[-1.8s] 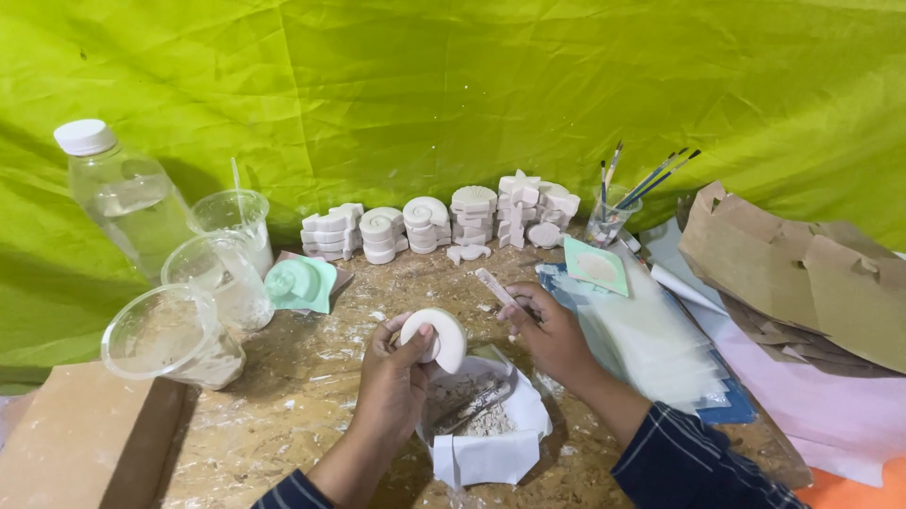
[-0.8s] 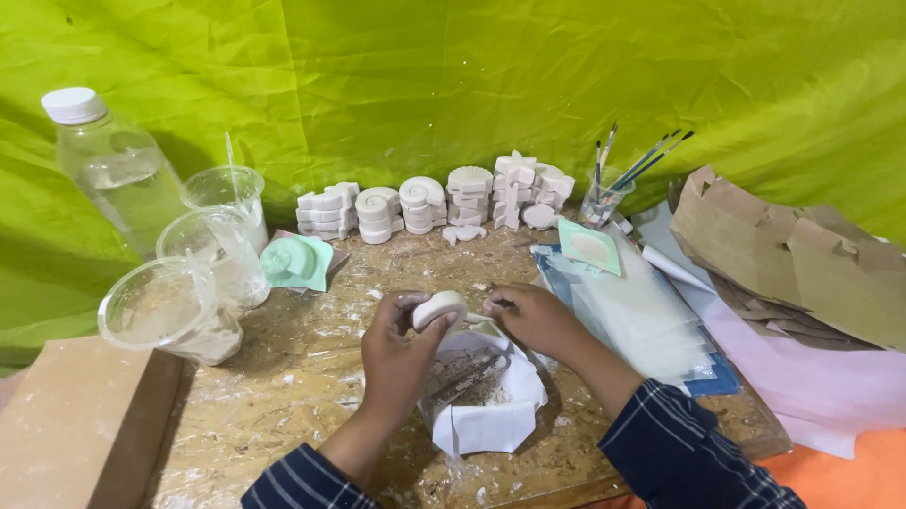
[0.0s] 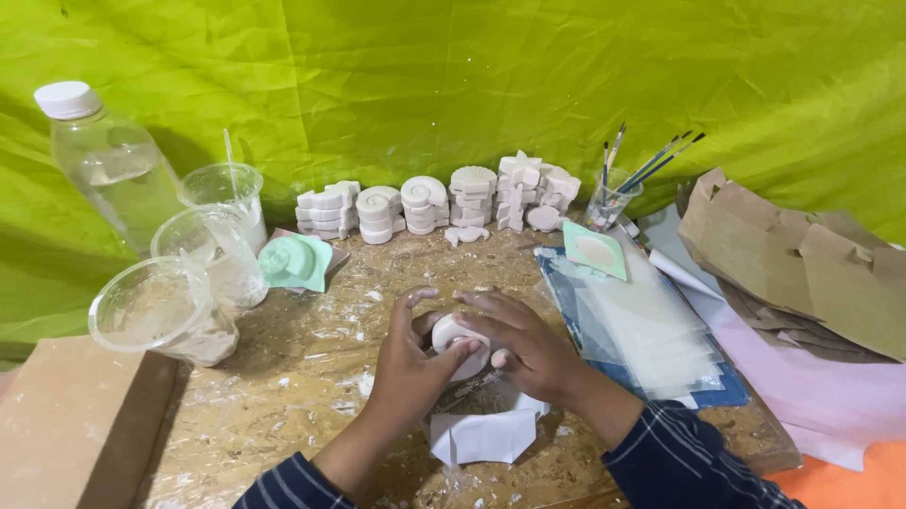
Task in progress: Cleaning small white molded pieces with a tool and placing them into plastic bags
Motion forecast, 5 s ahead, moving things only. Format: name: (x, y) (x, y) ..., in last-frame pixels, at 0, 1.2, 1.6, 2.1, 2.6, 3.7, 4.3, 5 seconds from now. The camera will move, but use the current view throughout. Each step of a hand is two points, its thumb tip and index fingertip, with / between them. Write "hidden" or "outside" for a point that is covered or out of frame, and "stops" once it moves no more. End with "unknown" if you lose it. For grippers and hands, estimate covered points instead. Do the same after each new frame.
white spiral shell plaster piece: (460, 342) (465, 336) (465, 321) (468, 327) (467, 321) (491, 341) (459, 308) (464, 326)
left hand: (477, 346)/(444, 295) (421, 309)/(432, 290) (471, 333)/(461, 305) (474, 337)/(464, 298) (487, 350)/(456, 287) (472, 360)/(470, 311) (460, 329)/(455, 310) (440, 311)/(464, 315)
right hand: (497, 361)/(456, 317) (483, 340)/(486, 292) (501, 343)/(483, 292) (503, 340)/(473, 297) (493, 350)/(465, 316) (503, 343)/(508, 314) (499, 337)/(493, 289) (485, 349)/(462, 311)

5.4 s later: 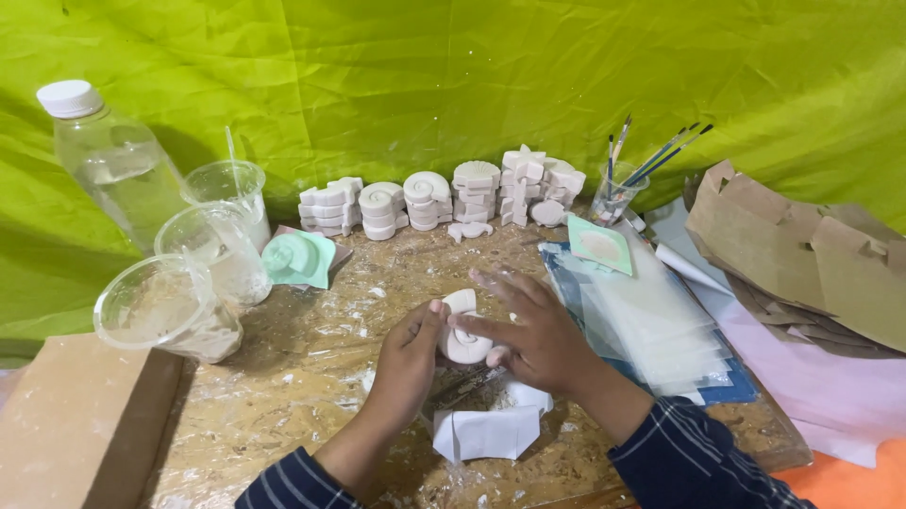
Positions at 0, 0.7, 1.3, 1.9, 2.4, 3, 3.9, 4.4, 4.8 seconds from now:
white spiral shell plaster piece: (464, 328) (466, 333) (461, 330) (462, 321) (464, 324) (464, 318) (423, 306) (417, 304) (413, 303)
mint green square mold filled with plaster: (600, 245) (600, 245) (600, 245) (600, 245) (600, 245) (600, 245) (595, 244) (569, 242) (483, 260)
left hand: (437, 306)/(466, 319) (444, 307)/(453, 309) (444, 310)/(460, 317) (472, 346)/(435, 279) (467, 350)/(424, 279) (473, 350)/(461, 295) (428, 307)/(422, 294) (420, 305)/(413, 293) (413, 303)/(409, 293)
right hand: (494, 363)/(455, 320) (494, 385)/(466, 334) (495, 344)/(485, 326) (499, 315)/(483, 277) (492, 328)/(478, 286) (486, 335)/(478, 284) (633, 255)/(643, 260) (594, 246)/(614, 243) (515, 251)/(519, 246)

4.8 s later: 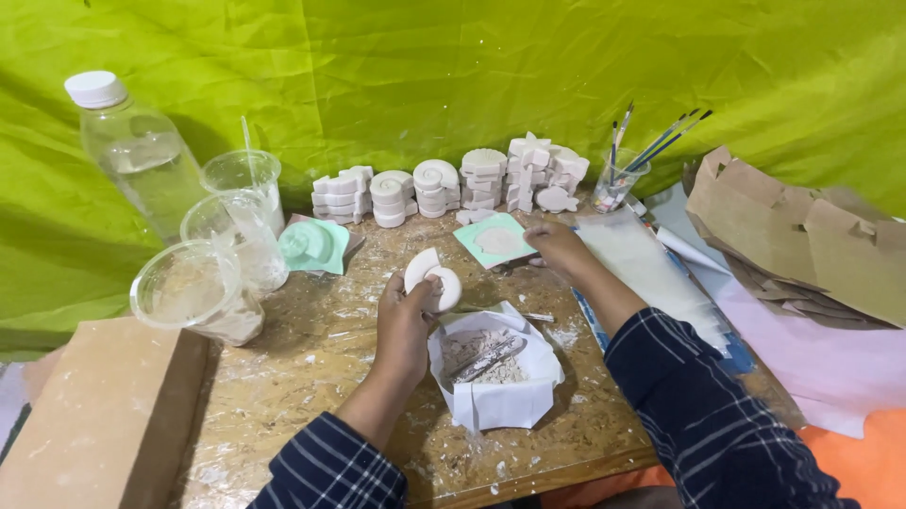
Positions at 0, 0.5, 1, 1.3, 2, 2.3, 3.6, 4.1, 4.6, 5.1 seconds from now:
white spiral shell plaster piece: (433, 281) (436, 282) (439, 279) (445, 288) (442, 291) (446, 287) (532, 208) (511, 307) (533, 279) (513, 294)
clear plastic bag: (641, 273) (644, 285) (637, 264) (476, 308) (475, 275) (478, 278) (514, 284) (509, 292) (499, 334) (505, 340)
left hand: (434, 281)/(428, 272) (436, 283)/(429, 270) (434, 284)/(451, 274) (459, 279)/(455, 289) (450, 289)/(442, 281) (449, 292)/(446, 284) (488, 298)/(460, 285) (447, 277)/(437, 270) (446, 295)/(422, 271) (452, 293)/(439, 268)
right hand: (525, 233)/(527, 229) (646, 287)/(643, 271) (627, 234)/(626, 223) (475, 325)/(464, 316) (525, 233)/(525, 226) (526, 233)/(524, 228) (550, 210)/(533, 211) (515, 294)/(497, 292) (539, 266)/(520, 268) (518, 280)/(503, 274)

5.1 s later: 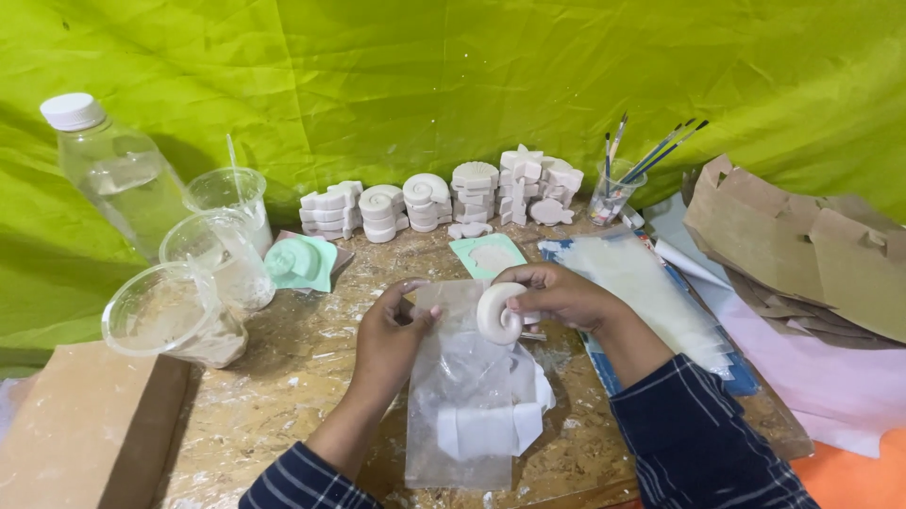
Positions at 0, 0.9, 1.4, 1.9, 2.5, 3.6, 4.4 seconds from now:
white spiral shell plaster piece: (501, 312) (495, 332) (504, 316) (522, 237) (477, 294) (470, 318) (473, 324)
clear plastic bag: (460, 383) (477, 416) (482, 398) (511, 411) (490, 413) (472, 411) (489, 387)
left hand: (437, 312)/(425, 286) (455, 324)/(458, 310) (433, 311)/(433, 322) (464, 339)/(463, 342) (452, 321)/(454, 327) (472, 328)/(448, 287) (460, 317)/(453, 299)
right hand: (506, 298)/(492, 292) (495, 326)/(477, 314) (505, 307)/(488, 297) (533, 244)/(542, 207) (482, 291)/(481, 258) (478, 297)/(469, 285) (488, 278)/(480, 274)

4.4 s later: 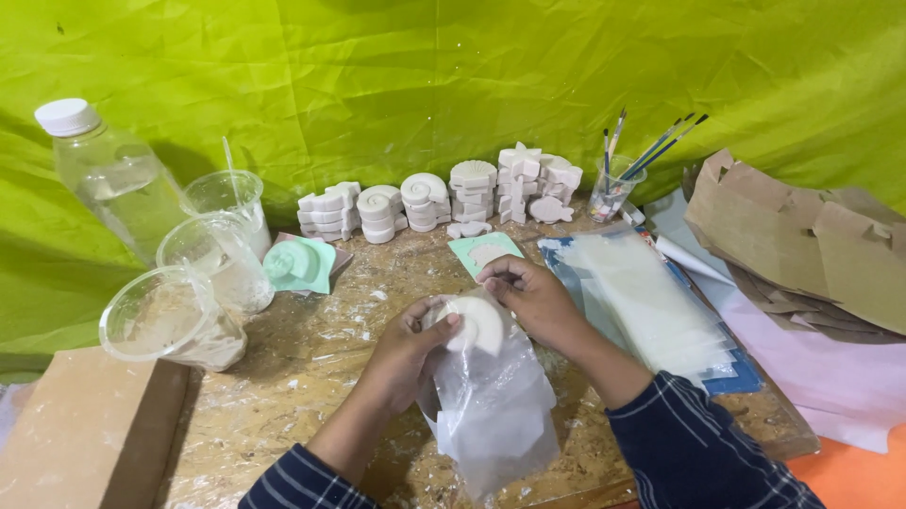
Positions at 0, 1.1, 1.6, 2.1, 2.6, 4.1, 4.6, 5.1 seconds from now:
white spiral shell plaster piece: (471, 325) (474, 296) (475, 311) (483, 324) (498, 321) (479, 297) (469, 318) (471, 310)
clear plastic bag: (488, 389) (479, 364) (473, 377) (475, 384) (486, 372) (476, 323) (474, 336) (474, 321)
left hand: (459, 319)/(452, 300) (437, 296)/(434, 289) (468, 332)/(458, 313) (481, 338)/(471, 304) (494, 373)/(484, 327) (464, 360)/(462, 294) (428, 300)/(459, 303) (464, 324)/(451, 300)
right hand: (486, 279)/(478, 274) (485, 281)/(477, 266) (489, 279)/(486, 277) (481, 289)/(481, 294) (495, 273)/(498, 277) (495, 273)/(482, 245) (475, 305)/(465, 290) (484, 286)/(480, 263)

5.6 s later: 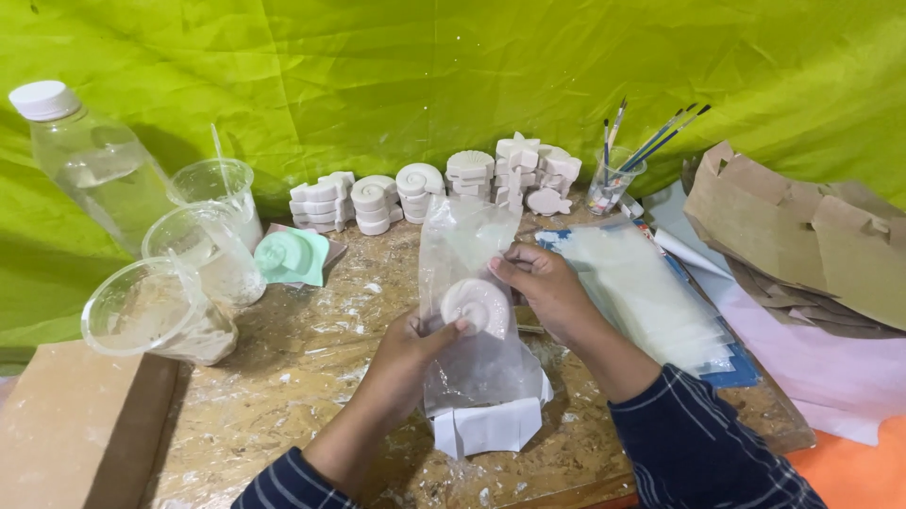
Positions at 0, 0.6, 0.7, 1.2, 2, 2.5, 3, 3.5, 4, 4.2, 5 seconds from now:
white spiral shell plaster piece: (476, 308) (472, 304) (470, 304) (466, 330) (469, 318) (462, 314) (463, 302) (475, 316) (473, 316) (474, 321) (457, 318)
clear plastic bag: (474, 305) (473, 307) (472, 307) (469, 320) (472, 301) (468, 296) (471, 279) (480, 292) (476, 292) (476, 290) (457, 282)
left hand: (466, 323)/(467, 305) (436, 300)/(463, 316) (435, 296)/(455, 295) (421, 300)/(457, 309) (452, 312)/(461, 309) (437, 289)/(445, 292) (467, 324)/(451, 294) (470, 330)/(473, 309) (441, 307)/(459, 311) (436, 304)/(464, 306) (418, 302)/(433, 293)
right hand: (491, 263)/(492, 271) (474, 289)/(472, 266) (476, 281)/(472, 268) (473, 292)/(468, 305) (481, 271)/(481, 285) (473, 300)/(472, 284) (475, 279)/(476, 276) (489, 266)/(489, 264) (477, 278)/(474, 278) stops

